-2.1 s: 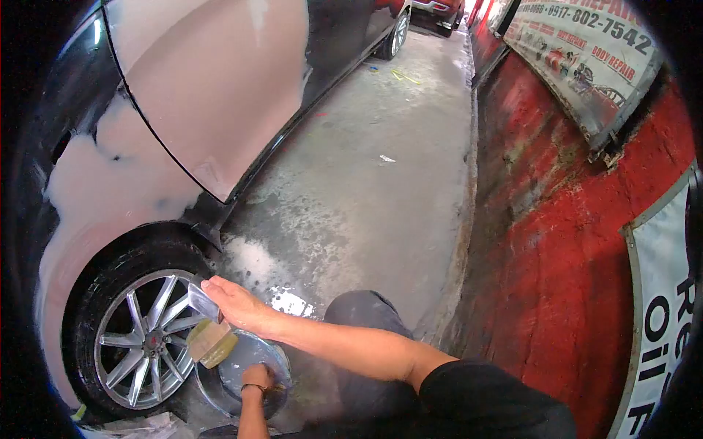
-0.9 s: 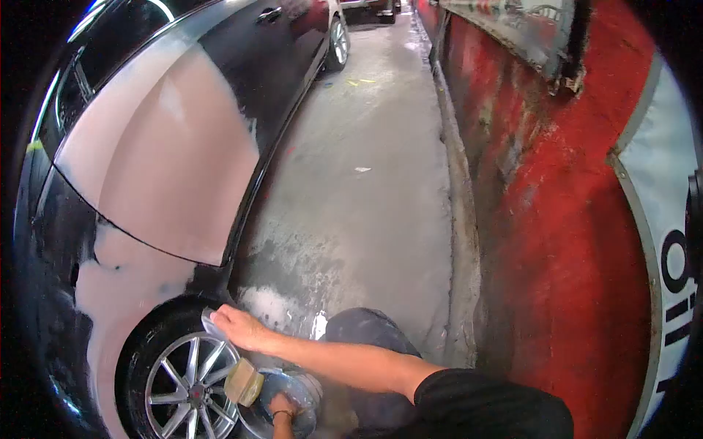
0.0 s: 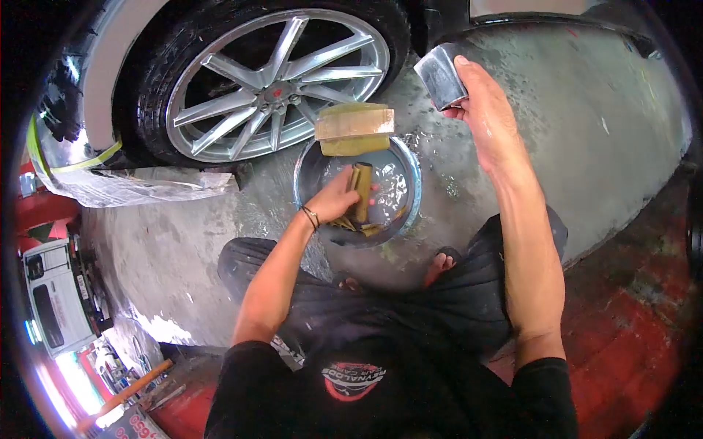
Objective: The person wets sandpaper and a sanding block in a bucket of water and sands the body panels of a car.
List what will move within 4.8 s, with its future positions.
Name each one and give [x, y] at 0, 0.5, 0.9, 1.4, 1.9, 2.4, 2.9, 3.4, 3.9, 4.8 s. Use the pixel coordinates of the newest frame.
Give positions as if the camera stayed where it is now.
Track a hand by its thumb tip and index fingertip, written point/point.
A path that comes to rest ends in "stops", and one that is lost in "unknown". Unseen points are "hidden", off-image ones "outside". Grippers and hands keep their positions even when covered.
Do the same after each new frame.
blue sanding block with gray sandpaper: [440, 77] [427, 89] [416, 92] [414, 84] [421, 80] [427, 73] [416, 80] [413, 82] [419, 84] [365, 188]
curled black and yellow sandpaper: [360, 192] [336, 189] [340, 193] [381, 213] [372, 220] stops
black and yellow sandpaper sheet: hidden hidden hidden hidden hidden [382, 185] [330, 188] [320, 189] [327, 192] [290, 154]
left hand: [358, 194]/[369, 174] [345, 181]/[347, 172] [357, 187]/[348, 172] [370, 211]/[373, 181] [378, 189]/[374, 179] [383, 197]/[373, 190] [333, 179]/[340, 170] [319, 182]/[321, 162] [336, 193]/[332, 161] [285, 165]/[292, 148]
right hand: [459, 59]/[439, 72] [439, 68]/[423, 78] [424, 70]/[408, 83] [423, 66]/[410, 78] [438, 63]/[422, 78] [446, 58]/[430, 72] [426, 62]/[415, 77] [417, 63]/[409, 76] [424, 65]/[414, 73] [360, 199]/[370, 180]

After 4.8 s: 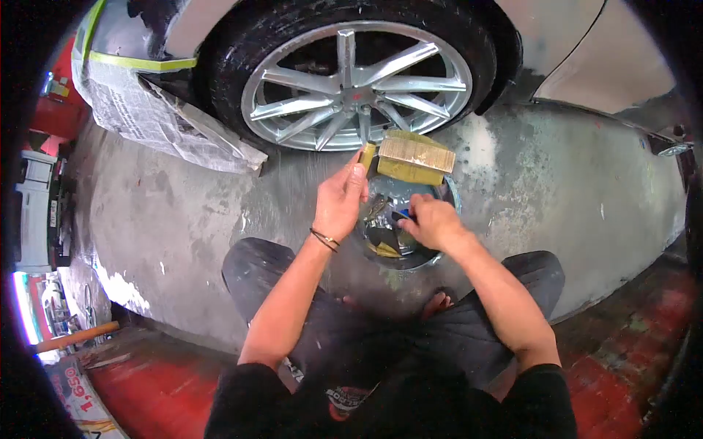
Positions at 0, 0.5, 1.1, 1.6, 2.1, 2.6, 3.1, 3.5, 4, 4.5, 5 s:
blue sanding block with gray sandpaper: [405, 214] [412, 209] [420, 204] stops
black and yellow sandpaper sheet: [366, 160] [361, 158] [402, 175] [389, 173] [390, 174] [393, 213] [399, 216] [404, 219] [399, 196] [393, 179] [406, 172]
left hand: [362, 168]/[365, 155] [352, 164]/[357, 171] [389, 188]/[390, 195] [358, 149]/[364, 148] [354, 147]/[352, 142] [386, 208]/[391, 193] [389, 226]/[386, 220] [403, 222]/[383, 237] [394, 198]/[395, 186] [366, 170]/[363, 172] [377, 184]/[373, 186]
right hand: [402, 223]/[415, 208] [396, 227]/[409, 211] [384, 191]/[410, 161] [395, 170]/[402, 159] [411, 171]/[410, 168] [394, 223]/[401, 209] [398, 234]/[403, 223] [405, 212]/[409, 199] [406, 186]/[411, 173] [417, 183]/[417, 190] [428, 179]/[422, 176]

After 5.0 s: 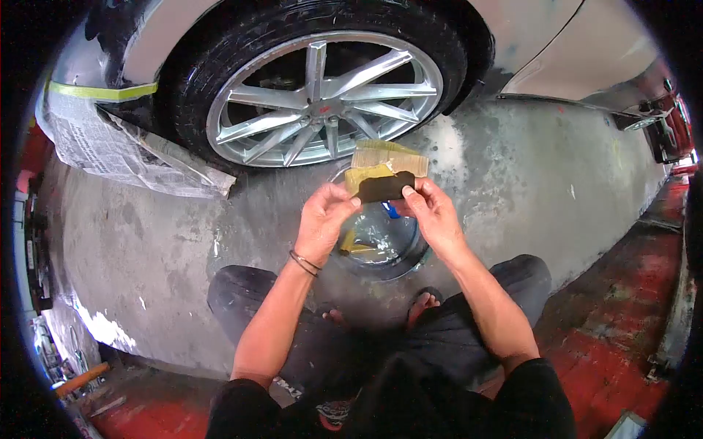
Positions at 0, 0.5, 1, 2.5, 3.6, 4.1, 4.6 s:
black and yellow sandpaper sheet: [383, 184] [374, 188] [379, 196] [385, 199] [403, 224] stops
left hand: [355, 200]/[352, 202] [351, 192]/[362, 197] [366, 194]/[366, 206] [372, 202]/[340, 151] [395, 226]/[390, 220] [388, 221]/[386, 219] [389, 216]/[391, 217]
right hand: [406, 190]/[399, 186] [398, 209]/[401, 193] [410, 198]/[411, 194] [403, 201]/[403, 175] stops

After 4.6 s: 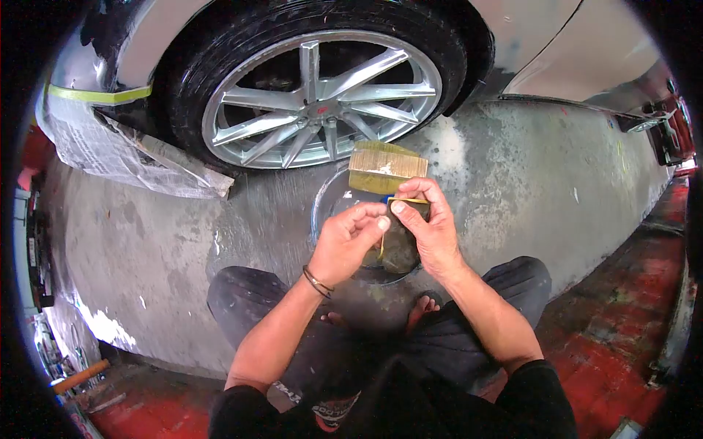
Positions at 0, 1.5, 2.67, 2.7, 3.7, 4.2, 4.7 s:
wooden sanding block: [389, 164] [389, 164] [361, 176] [361, 180] [369, 175] [386, 182] [386, 182]
yellow-backed sandpaper sheet: [377, 182] [377, 182] [352, 186] [351, 192] [384, 243] stops
black and yellow sandpaper sheet: [399, 230] [346, 177] [248, 169] [248, 170] [348, 169] [367, 153] [365, 159]
left hand: [385, 220]/[387, 220] [321, 167]/[319, 165] [233, 155]/[244, 146] [233, 156]/[245, 146] [350, 164]/[361, 147] [352, 160]/[376, 132] [355, 169]/[375, 132]
right hand: [395, 207]/[400, 189] [361, 191]/[349, 201] [379, 194]/[383, 171] [376, 199]/[383, 175] [365, 195]/[385, 164] [379, 201]/[397, 169] [380, 201]/[398, 170]

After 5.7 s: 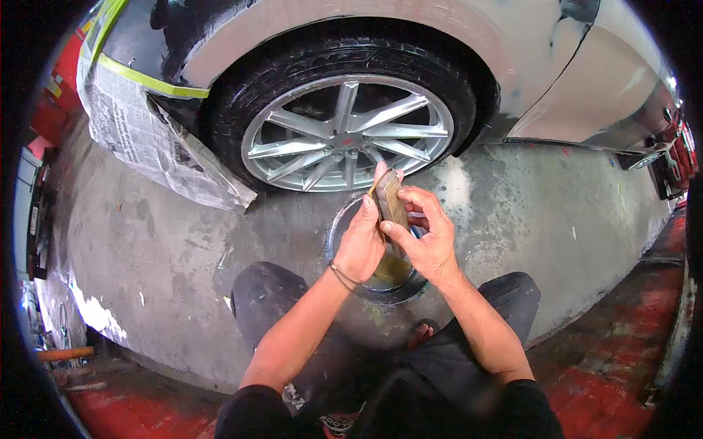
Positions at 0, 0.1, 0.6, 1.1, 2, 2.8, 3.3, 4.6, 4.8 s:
wooden sanding block: [392, 204] [389, 205] [391, 209] [433, 202] [527, 160] outside outside [547, 54] [545, 93]
black and yellow sandpaper sheet: [379, 193] [375, 194] [379, 195] [425, 191] [523, 150] outside outside [547, 50] [546, 90]
left hand: [364, 192]/[381, 166] [365, 196]/[377, 166] [375, 203]/[388, 180] [398, 215]/[411, 219] [596, 183]/[578, 192] unknown
right hand: [385, 227]/[400, 194] [384, 231]/[397, 197] [384, 230]/[396, 204] [423, 207]/[435, 196] [544, 154]/[519, 159] outside outside [550, 45]/[549, 68] [548, 83]/[539, 99]

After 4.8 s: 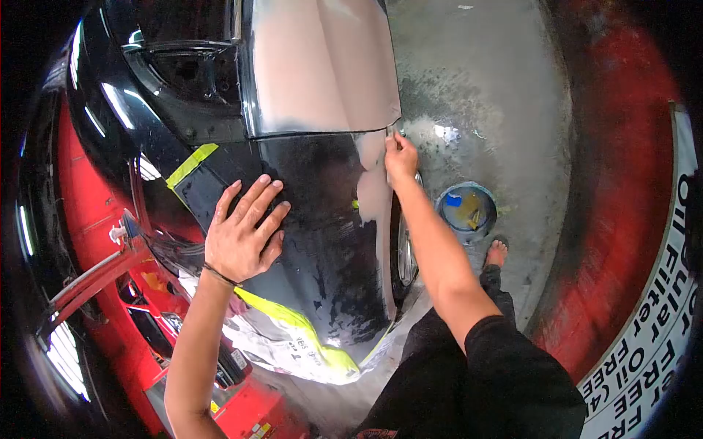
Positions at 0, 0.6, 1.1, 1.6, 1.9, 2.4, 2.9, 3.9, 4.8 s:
wooden sanding block: [392, 136] [384, 160] [374, 206] [369, 210] [359, 177] [360, 201] [357, 147] [345, 157] [382, 175]
black and yellow sandpaper sheet: [389, 134] [380, 158] [368, 203] [363, 207] [353, 174] [354, 197] [352, 143] [339, 153] [377, 172]
right hand: [387, 139]/[394, 136] [377, 163]/[386, 155] [369, 212]/[378, 194] [364, 215]/[371, 197] [355, 188]/[363, 167] [358, 207]/[364, 185] [351, 150]/[363, 133] [339, 164]/[351, 143] [376, 179]/[385, 168]

